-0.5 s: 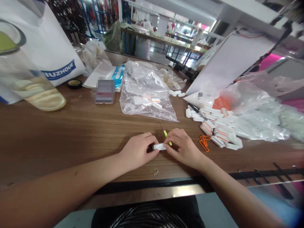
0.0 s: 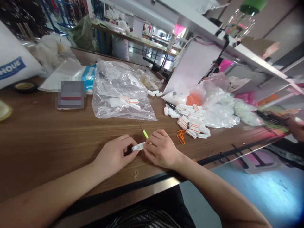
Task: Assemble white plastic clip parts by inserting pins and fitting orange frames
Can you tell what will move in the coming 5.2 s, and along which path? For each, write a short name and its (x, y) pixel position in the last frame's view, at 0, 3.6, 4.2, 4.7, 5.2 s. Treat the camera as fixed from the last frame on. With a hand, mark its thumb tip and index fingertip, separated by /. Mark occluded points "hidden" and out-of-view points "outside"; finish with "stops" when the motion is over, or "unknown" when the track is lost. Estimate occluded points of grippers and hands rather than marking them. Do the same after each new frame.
clear bag of white parts: (221, 116) hidden (241, 126) stops
tiny white pin: hidden (156, 146) (162, 143) (164, 141) (165, 140)

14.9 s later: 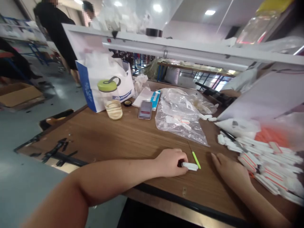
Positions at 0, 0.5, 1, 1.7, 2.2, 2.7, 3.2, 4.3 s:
right hand: (215, 158)/(219, 163) (213, 158)/(219, 164) (211, 159)/(213, 161) (226, 156)/(222, 155) (223, 161)/(218, 163) (223, 162)/(221, 165) (203, 166)/(203, 171) (199, 171)/(195, 171)

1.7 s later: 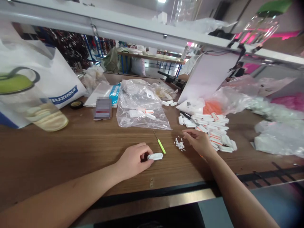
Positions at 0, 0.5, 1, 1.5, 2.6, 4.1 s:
right hand: (184, 134)/(182, 133) (182, 138)/(180, 140) (183, 139)/(182, 141) (164, 150)/(166, 154) (162, 157)/(159, 158) (179, 136)/(178, 136)

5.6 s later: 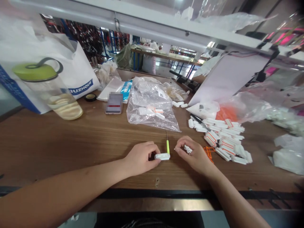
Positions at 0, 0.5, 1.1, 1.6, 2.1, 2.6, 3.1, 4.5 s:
right hand: (177, 148)/(179, 152) (168, 155)/(169, 158) (171, 158)/(166, 158) (186, 140)/(184, 141) (187, 141)/(186, 142) (186, 141)/(186, 144) (186, 141)/(187, 144) (182, 142)/(183, 145)

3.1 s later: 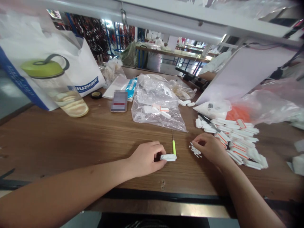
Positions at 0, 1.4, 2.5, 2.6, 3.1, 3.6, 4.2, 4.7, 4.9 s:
right hand: (193, 142)/(194, 145) (189, 142)/(190, 146) (179, 156)/(175, 155) (180, 156)/(176, 156) (192, 145)/(188, 147) (200, 145)/(198, 147) (204, 145)/(199, 144) (204, 145)/(200, 146) (204, 144)/(201, 146)

